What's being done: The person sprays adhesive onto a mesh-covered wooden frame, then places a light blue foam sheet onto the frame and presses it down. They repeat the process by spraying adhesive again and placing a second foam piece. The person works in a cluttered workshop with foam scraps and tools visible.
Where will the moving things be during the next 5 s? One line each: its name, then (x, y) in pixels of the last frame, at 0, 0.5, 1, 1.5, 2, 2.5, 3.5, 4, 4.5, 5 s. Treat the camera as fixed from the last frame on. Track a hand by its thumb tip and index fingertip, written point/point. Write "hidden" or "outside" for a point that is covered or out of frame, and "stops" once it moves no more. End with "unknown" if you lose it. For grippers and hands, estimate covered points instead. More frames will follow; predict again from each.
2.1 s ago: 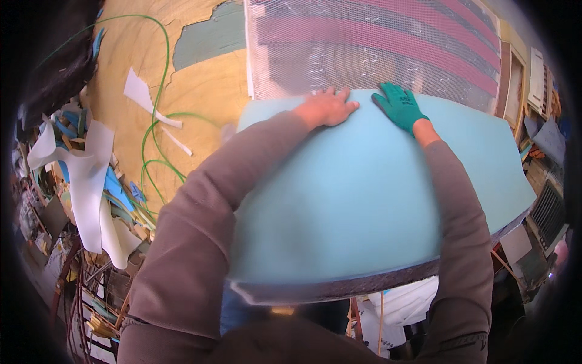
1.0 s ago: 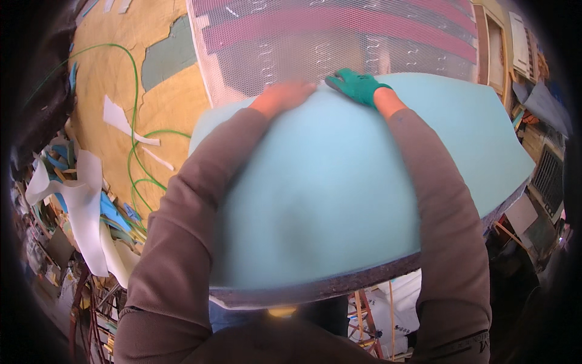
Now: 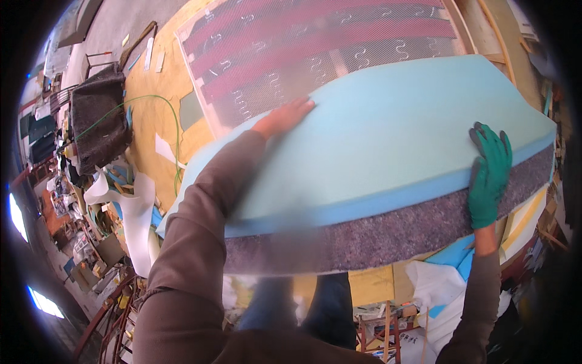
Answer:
light blue foam sheet: (364, 146) (347, 159) (360, 152) (397, 137) (447, 124) (476, 123) (500, 111) (504, 111) stops
left hand: (312, 105)/(307, 99) (286, 105)/(291, 117) (329, 94)/(327, 95) (362, 81)/(353, 90) (394, 72)/(382, 81) (457, 61)/(441, 59) (462, 54)/(454, 53) (470, 69)/(465, 67) (470, 70)/(466, 67) (473, 70)/(466, 71)
right hand: (478, 154)/(475, 129) (488, 162)/(487, 135) (485, 161)/(482, 135) (466, 171)/(464, 146) (472, 209)/(480, 169) (540, 140)/(549, 130) (543, 138)/(546, 126) stops

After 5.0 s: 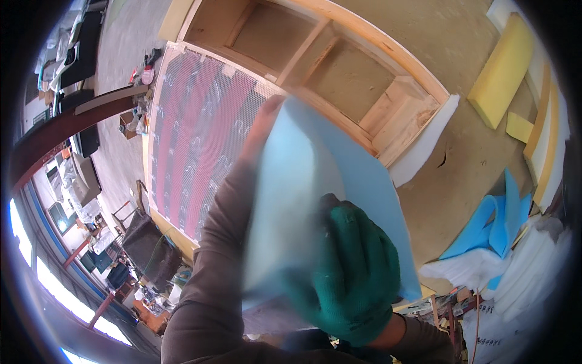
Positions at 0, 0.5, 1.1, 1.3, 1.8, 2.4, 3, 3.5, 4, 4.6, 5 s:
light blue foam sheet: (286, 196) (296, 202) (300, 209) (298, 214) (300, 219) (303, 235) (285, 253) (279, 257) stops
left hand: (291, 103)/(296, 103) (281, 115)/(289, 112) (276, 129)/(288, 129) (272, 134)/(286, 133) (249, 167)/(266, 163) (241, 192)/(254, 189) (227, 218)/(239, 216) (226, 228)/(235, 223) (222, 236)/(229, 232) (214, 234)/(219, 227) (221, 233)/(230, 229)
right hand: (295, 263)/(312, 220) (308, 261)/(342, 202) (318, 259)/(355, 200) (345, 250)/(369, 190) (352, 255)/(418, 189) (271, 294)/(276, 258) (265, 298)/(278, 254) (285, 290)/(300, 245) (321, 272)/(334, 222) (292, 286)/(317, 239) (304, 281)/(322, 231)

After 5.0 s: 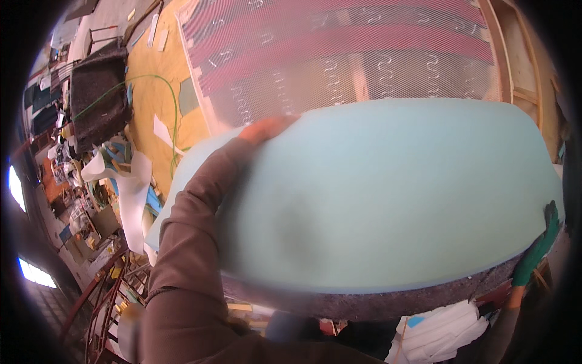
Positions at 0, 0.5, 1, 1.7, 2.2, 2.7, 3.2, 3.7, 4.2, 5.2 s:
light blue foam sheet: (364, 196) (375, 194) (392, 188) (401, 179) (423, 142) (431, 123) (393, 90) stops
left hand: (301, 115)/(297, 119) (283, 123)/(280, 126) (372, 110)/(363, 114) (419, 103)/(408, 106) (436, 126)/(423, 107) (511, 213)/(513, 178) (486, 219)/(509, 183) (346, 293)/(358, 281) (249, 309)/(248, 303) (173, 272)/(176, 269)
right hand: (542, 230)/(551, 206) (540, 234)/(551, 207) (537, 231)/(545, 204) (525, 231)/(538, 203) (512, 224)/(530, 199) (547, 245)/(558, 235) (466, 288)/(466, 280) (367, 323)/(365, 320) (426, 304)/(425, 295) (209, 288)/(213, 279)

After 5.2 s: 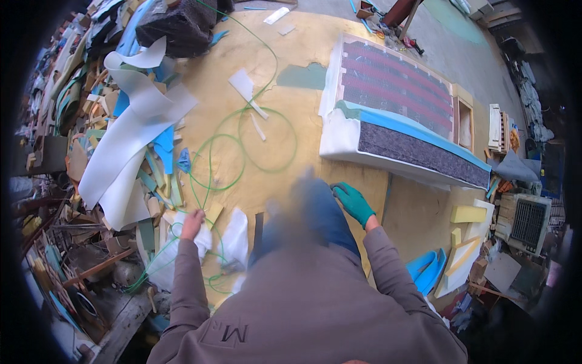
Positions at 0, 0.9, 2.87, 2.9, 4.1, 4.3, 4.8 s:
adhesive spray gun with yellow-lidded cup: hidden outside (180, 114) (190, 123) (395, 207) (396, 201) (415, 197)
green air hose: (238, 150) (238, 150) (207, 170) (210, 174) (266, 139) (259, 148) (257, 149)
left hand: (202, 212)/(203, 212) (183, 132)/(186, 139) (215, 106)/(230, 125) (229, 114)/(239, 136) (229, 187)/(226, 187) (233, 195)/(229, 197) (271, 179)/(269, 182)
right hand: (338, 191)/(335, 189) (253, 41)/(254, 43) (171, 116)/(185, 125) (179, 125)/(193, 135) (394, 199)/(395, 201) (393, 195)/(395, 196) (411, 190)/(412, 191)

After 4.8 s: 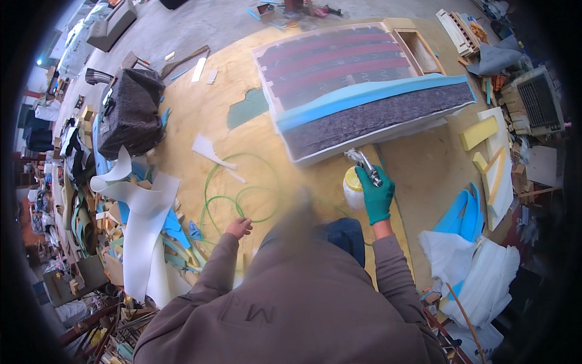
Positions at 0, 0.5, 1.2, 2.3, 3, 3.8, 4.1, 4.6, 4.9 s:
adhesive spray gun with yellow-lidded cup: (361, 177) (405, 157) (462, 133) (496, 128) (501, 147) (474, 155) (460, 161) (412, 183) (379, 192)
green air hose: (238, 196) (267, 184) (331, 173) (360, 165) (361, 166) (339, 175) (319, 187) (274, 209) (259, 218)
left hand: (250, 220)/(251, 222) (268, 219)/(268, 221) (319, 231)/(317, 234) (322, 223)/(319, 226) (327, 217)/(323, 219) (325, 235)/(323, 238) (316, 243)/(314, 246) (287, 268)/(287, 269) (277, 274)/(278, 274)
right hand: (360, 170)/(364, 169) (403, 150)/(406, 152) (459, 124)/(457, 129) (496, 118)/(492, 122) (501, 139)/(497, 143) (471, 148)/(469, 152) (456, 153)/(455, 157) (409, 172)/(412, 174) (376, 183)/(380, 182)

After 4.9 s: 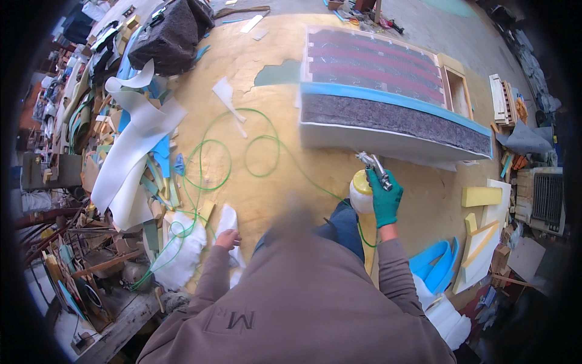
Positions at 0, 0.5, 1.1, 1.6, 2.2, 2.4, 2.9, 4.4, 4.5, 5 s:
adhesive spray gun with yellow-lidded cup: (369, 180) (359, 158) (409, 165) (438, 169) (390, 153) (411, 155) (471, 174) (373, 127) (342, 120) (267, 80)
green air hose: (246, 157) (243, 155) (273, 150) (292, 149) (305, 149) (311, 145) (314, 146) (227, 128) (218, 125) (200, 94)
left hand: (237, 231)/(238, 233) (234, 233)/(235, 235) (253, 220)/(253, 222) (274, 220)/(273, 224) (268, 239)/(268, 243) (272, 233)/(271, 235) (280, 213)/(277, 216) (209, 212)/(211, 215) (191, 198)/(195, 202) (178, 130)/(181, 133)
right hand: (370, 172)/(374, 175) (361, 150)/(366, 151) (414, 155)/(414, 160) (443, 159)/(441, 163) (390, 146)/(392, 148) (413, 149)/(415, 153) (479, 164)/(474, 169) (390, 126)/(390, 122) (355, 118)/(358, 117) (267, 81)/(273, 76)

